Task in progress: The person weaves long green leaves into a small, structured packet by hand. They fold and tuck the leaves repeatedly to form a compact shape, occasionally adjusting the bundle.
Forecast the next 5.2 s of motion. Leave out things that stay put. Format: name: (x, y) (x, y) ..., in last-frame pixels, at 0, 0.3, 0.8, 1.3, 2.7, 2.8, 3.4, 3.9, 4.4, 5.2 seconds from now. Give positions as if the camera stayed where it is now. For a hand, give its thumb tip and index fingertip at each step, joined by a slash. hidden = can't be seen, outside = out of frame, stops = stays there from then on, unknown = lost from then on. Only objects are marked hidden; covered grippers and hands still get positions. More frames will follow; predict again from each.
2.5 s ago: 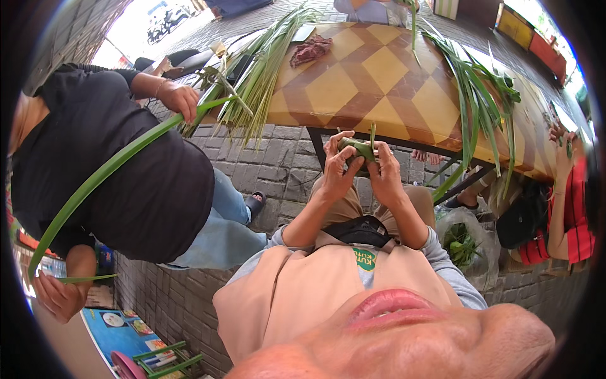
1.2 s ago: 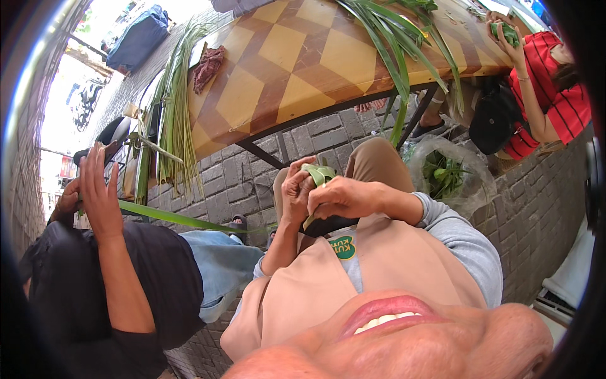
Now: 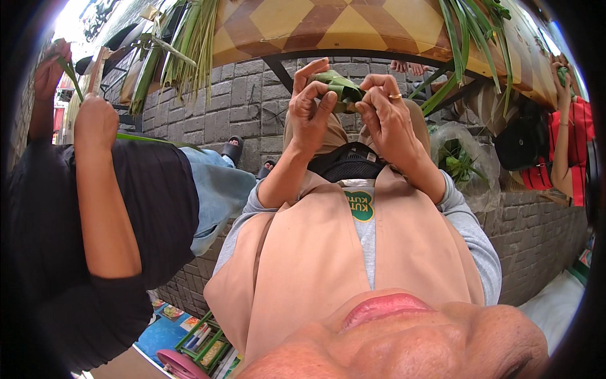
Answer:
woven green leaf packet: (341, 89) (340, 88) (352, 84) (346, 84) (331, 89) (324, 97) (330, 94) (355, 97) (353, 94) (335, 107)
left hand: (339, 93)/(336, 93) (350, 101)/(345, 93) (361, 97)/(353, 95) (345, 89)/(337, 87) (300, 73)/(300, 75) (289, 73)/(291, 74) (278, 65)/(283, 65) (310, 71)/(307, 54) (337, 86)/(336, 82) (338, 101)/(337, 96)
right hand: (359, 105)/(366, 103) (360, 94)/(361, 92) (369, 95)/(373, 97) (369, 98)/(373, 96) (353, 110)/(364, 74) (363, 101)/(360, 69) (346, 117)/(349, 86) (344, 121)/(352, 74) (346, 113)/(353, 70) (355, 148)/(343, 136)

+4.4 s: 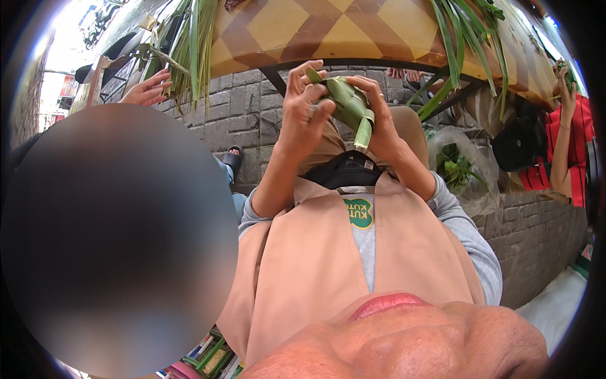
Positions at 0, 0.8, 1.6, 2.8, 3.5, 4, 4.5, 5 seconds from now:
woven green leaf packet: (348, 102) (330, 116) (338, 104) (337, 100) (337, 98) (331, 93) (335, 99) (334, 100)
left hand: (332, 95)/(331, 91) (333, 109)/(332, 105) (350, 104)/(348, 101) (314, 98)/(319, 97) (319, 97)/(323, 96) (321, 96)/(323, 98) (335, 105)/(332, 108) (343, 104)/(337, 99)
right hand: (342, 121)/(347, 78) (351, 156)/(338, 145) (340, 132)/(345, 125) (359, 124)/(361, 120) (355, 112)/(357, 110) (345, 113)/(346, 107) (351, 118)/(350, 114) (347, 121)/(353, 114)

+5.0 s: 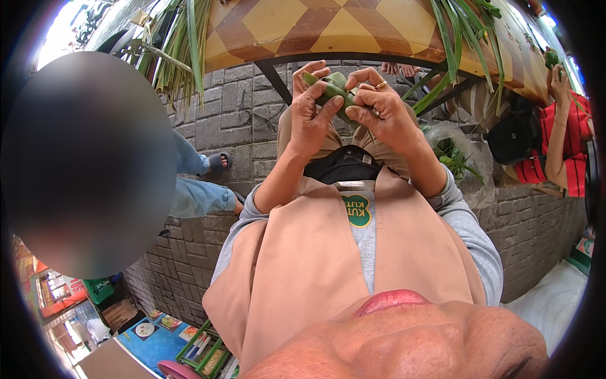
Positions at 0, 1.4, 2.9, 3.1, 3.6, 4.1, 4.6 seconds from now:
woven green leaf packet: (336, 95) (338, 96) (302, 87) (302, 88) (282, 87) (308, 95) (318, 74)
left hand: (345, 99)/(339, 94) (332, 93)/(326, 91) (278, 69)/(274, 76) (275, 69)/(272, 77) (250, 71)/(251, 79) (276, 71)/(278, 73) (309, 83)/(288, 60)
right hand: (349, 116)/(355, 110) (351, 112)/(354, 103) (343, 100)/(347, 96) (338, 107)/(347, 108) (353, 122)/(358, 119) (332, 120)/(325, 122) (335, 110)/(327, 98)

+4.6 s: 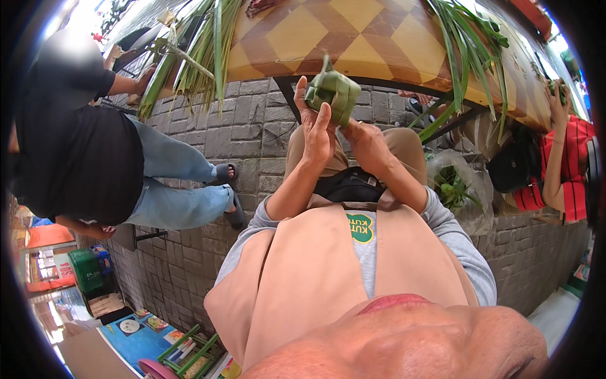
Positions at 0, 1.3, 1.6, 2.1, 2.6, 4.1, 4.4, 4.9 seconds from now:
woven green leaf packet: (332, 96) (342, 114) (343, 111) (352, 127) (368, 140) (370, 161) (352, 115) (370, 99)
left hand: (324, 103)/(306, 80) (347, 127)/(339, 81) (355, 139)/(356, 100) (360, 144)/(359, 110) (373, 153)/(359, 118) (372, 164)/(371, 132) (342, 114)/(334, 85) (364, 104)/(347, 67)
right hand: (345, 131)/(339, 120) (360, 122)/(370, 116) (357, 115)/(359, 115) (363, 139)/(360, 133) (392, 151)/(397, 142) (395, 159)/(394, 157) (391, 124)/(393, 109) (387, 108)/(390, 110)

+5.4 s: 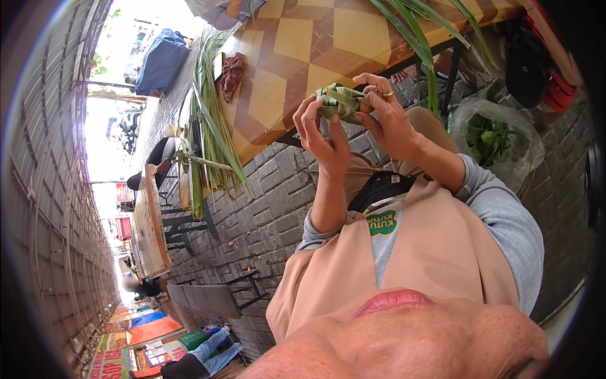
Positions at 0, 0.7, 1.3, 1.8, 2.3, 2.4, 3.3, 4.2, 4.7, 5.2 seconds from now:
woven green leaf packet: (339, 103) (341, 105) (349, 88) (346, 92) (336, 86) (335, 86) (337, 83) (339, 77) (349, 98) (351, 101)
left hand: (334, 113)/(320, 99) (329, 104)/(323, 104) (351, 108)/(326, 86) (364, 118)/(337, 90) (326, 101)/(326, 96) (326, 98)/(326, 96) (332, 92)/(332, 93) (341, 91)/(337, 86) (331, 113)/(325, 105) (348, 107)/(324, 81)
right hand: (360, 115)/(368, 112) (358, 116)/(367, 113) (367, 97)/(375, 98) (367, 101)/(376, 102) (354, 110)/(356, 101) (352, 113)/(355, 107) (355, 112)/(358, 107) (361, 109)/(360, 106) (381, 111)/(393, 109) (376, 76)/(374, 72)

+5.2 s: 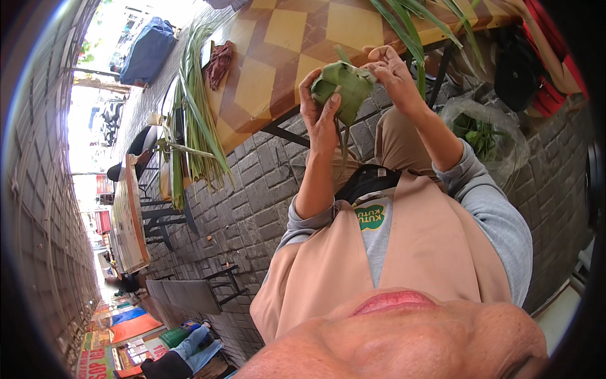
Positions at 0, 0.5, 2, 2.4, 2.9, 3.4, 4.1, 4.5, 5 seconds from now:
woven green leaf packet: (342, 90) (352, 111) (310, 111) (293, 127) (298, 128) (319, 146) (291, 139) (291, 130) (297, 111)
left hand: (340, 95)/(316, 70) (352, 132)/(328, 85) (337, 125)/(321, 107) (321, 137)/(302, 117) (324, 137)/(300, 117) (339, 157)/(300, 126) (308, 143)/(276, 127) (314, 135)/(281, 121) (319, 119)/(291, 101)
right hand: (368, 68)/(367, 64) (354, 91)/(350, 86) (344, 123)/(342, 111) (326, 132)/(323, 120) (328, 150)/(327, 136) (320, 133)/(315, 125) (321, 157)/(312, 151) (332, 149)/(324, 141) (340, 144)/(332, 136)

